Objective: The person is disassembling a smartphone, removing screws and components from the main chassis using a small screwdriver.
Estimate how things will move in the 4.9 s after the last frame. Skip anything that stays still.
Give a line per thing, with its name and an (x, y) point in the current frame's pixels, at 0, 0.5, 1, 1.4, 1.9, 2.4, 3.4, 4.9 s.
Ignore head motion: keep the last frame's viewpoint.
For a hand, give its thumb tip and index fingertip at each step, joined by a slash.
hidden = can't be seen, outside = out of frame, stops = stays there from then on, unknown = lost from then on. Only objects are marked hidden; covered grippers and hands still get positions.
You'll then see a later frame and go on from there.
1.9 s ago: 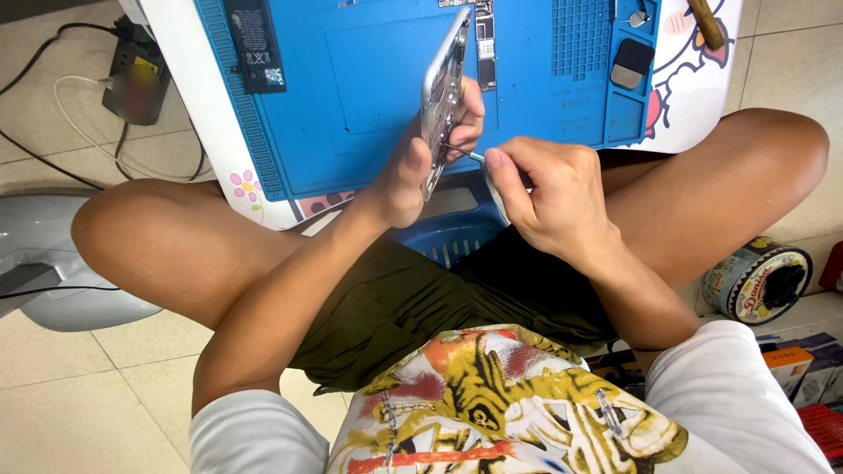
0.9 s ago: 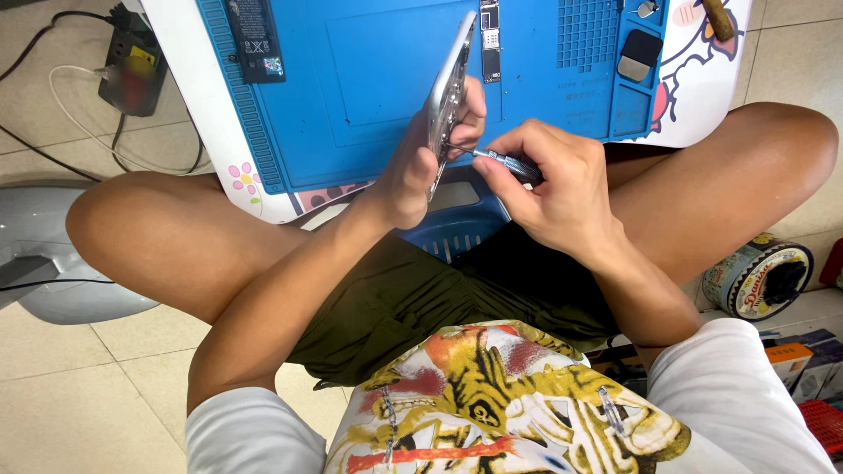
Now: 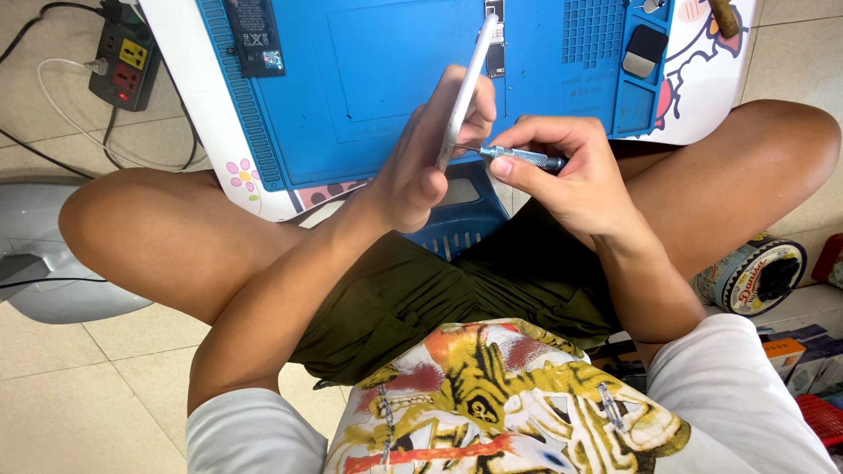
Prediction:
silver smartphone chassis: (466, 95) (485, 113) (480, 122) (463, 92) (467, 94) (441, 76) (454, 78) (461, 79)
small blue precision screwdriver: (514, 155) (500, 168) (487, 172) (494, 169) (493, 154) (509, 157) stops
left hand: (439, 181)/(489, 125) (459, 194)/(491, 131) (445, 196)/(486, 143) (441, 165)/(469, 133) (443, 157)/(483, 130) (463, 147)/(478, 110) (467, 139)/(492, 108) (473, 142)/(494, 109)
right hand: (490, 165)/(491, 157) (504, 147)/(509, 202) (491, 157)/(491, 200) (478, 164)/(480, 170) (503, 135)/(496, 150) (486, 146)/(499, 141) (481, 147)/(510, 132) (494, 150)/(502, 148)

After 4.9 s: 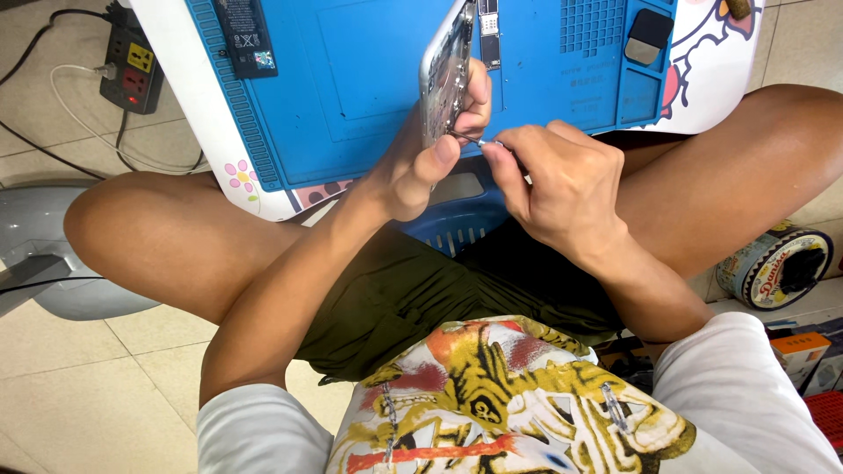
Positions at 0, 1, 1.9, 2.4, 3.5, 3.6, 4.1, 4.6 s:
silver smartphone chassis: (447, 79) (450, 73) (407, 71) (406, 53) (443, 61) (442, 61) (439, 66) (426, 83)
small blue precision screwdriver: (503, 151) (503, 156) (568, 146) (574, 134) (517, 177) (516, 177) (516, 179) (498, 180)
left hand: (459, 143)/(484, 108) (461, 135)/(483, 107) (348, 59)/(506, 31) (339, 39)/(470, 73) (378, 53)/(494, 6) (376, 52)/(493, 6) (373, 58)/(492, 9) (371, 154)/(474, 33)
right hand: (488, 148)/(498, 146) (484, 140)/(497, 143) (568, 152)/(586, 134) (564, 132)/(575, 116) (499, 166)/(507, 161) (498, 167)/(506, 162) (498, 168)/(505, 163) (513, 190)/(504, 197)

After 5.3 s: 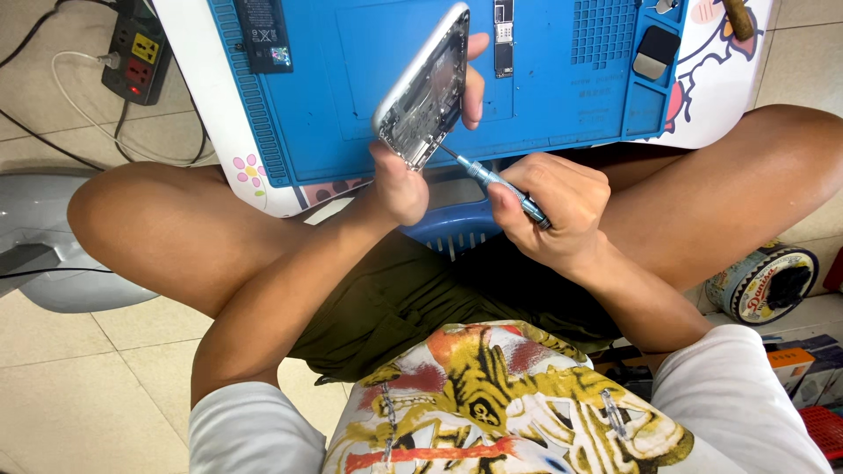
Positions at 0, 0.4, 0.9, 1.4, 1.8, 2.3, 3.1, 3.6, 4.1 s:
silver smartphone chassis: (424, 90) (417, 83) (421, 83) (416, 87) (417, 115) (426, 187) (477, 207) (482, 206) (470, 211)
small blue precision screwdriver: (498, 186) (498, 172) (506, 170) (498, 176) (495, 177) (503, 201) (520, 223) (513, 217) (506, 211)
left hand: (375, 150)/(477, 42) (364, 148)/(471, 30) (369, 155)/(474, 30) (370, 159)/(478, 39) (378, 181)/(481, 56) (399, 215)/(482, 106) (414, 244)/(511, 134) (412, 240)/(521, 140) (406, 245)/(509, 141)
right hand: (495, 187)/(499, 192) (487, 176)/(503, 164) (493, 171)/(520, 163) (489, 178)/(504, 170) (504, 192)/(499, 175) (488, 199)/(502, 183) (499, 187)/(504, 218) (487, 187)/(520, 219) (517, 192)/(505, 213)

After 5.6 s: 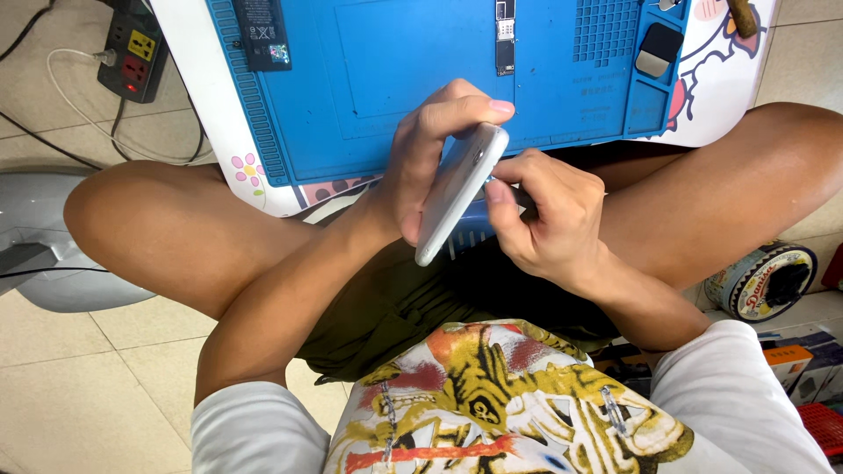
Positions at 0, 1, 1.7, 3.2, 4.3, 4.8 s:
silver smartphone chassis: (460, 191) (460, 189) (455, 181) (440, 50) (308, 25) (269, 91)
small blue precision screwdriver: (514, 194) (511, 192) (507, 186) (515, 148) (426, 141) (415, 135)
left hand: (440, 215)/(499, 118) (411, 232)/(499, 115) (436, 207)/(498, 107) (390, 61)/(496, 9) (307, 9)/outside (257, 114)/(241, 50)
right hand: (493, 187)/(491, 180) (487, 186)/(495, 174) (496, 177)/(490, 175) (496, 134)/(504, 134) (428, 143)/(419, 128) (420, 139)/(409, 123)

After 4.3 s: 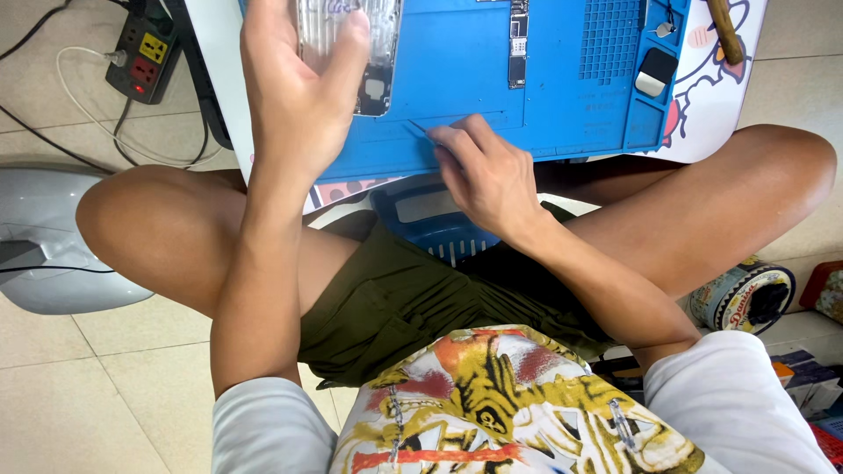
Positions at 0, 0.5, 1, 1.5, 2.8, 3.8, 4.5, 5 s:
silver smartphone chassis: (350, 29) (303, 89) (310, 138) (315, 147) (290, 132) (290, 132) (290, 132) (328, 141)
small blue precision screwdriver: (441, 146) (430, 140) (432, 141) (433, 142) (440, 142) (461, 163) stops
left hand: (351, 14)/outside (289, 111)/(282, 49) (304, 171)/(288, 120) (319, 173)/(289, 124) (395, 114)/(387, 120) (393, 120)/(389, 118) (371, 112)/(349, 104) (351, 160)/(280, 102)
right hand: (442, 148)/(435, 133) (435, 144)/(425, 129) (436, 143)/(426, 130) (437, 144)/(424, 127) (436, 143)/(420, 128) (456, 159)/(447, 148) (453, 163)/(444, 147) (448, 167)/(441, 143)

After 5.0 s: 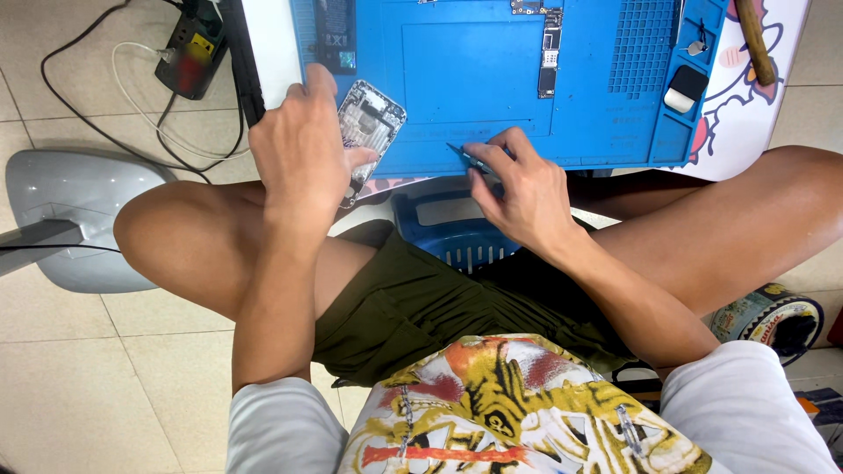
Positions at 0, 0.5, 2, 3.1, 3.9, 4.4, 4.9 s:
silver smartphone chassis: (361, 138) (359, 128) (216, 100) (466, 73) (460, 82) (469, 86) (462, 89)
small blue precision screwdriver: (481, 166) (476, 167) (402, 249) (523, 185) (502, 192) (512, 202) (503, 199)
left hand: (381, 158)/(320, 99) (369, 135)/(339, 126) (144, 57)/(253, 33) (423, 39)/(510, 0) (432, 62)/(500, 89) (426, 85)/(501, 99) (417, 81)/(495, 100)
right hand: (474, 169)/(469, 146) (473, 170)/(467, 151) (412, 232)/(411, 228) (499, 179)/(503, 171) (505, 185)/(508, 191) (490, 201)/(509, 200) (505, 199)/(518, 211)

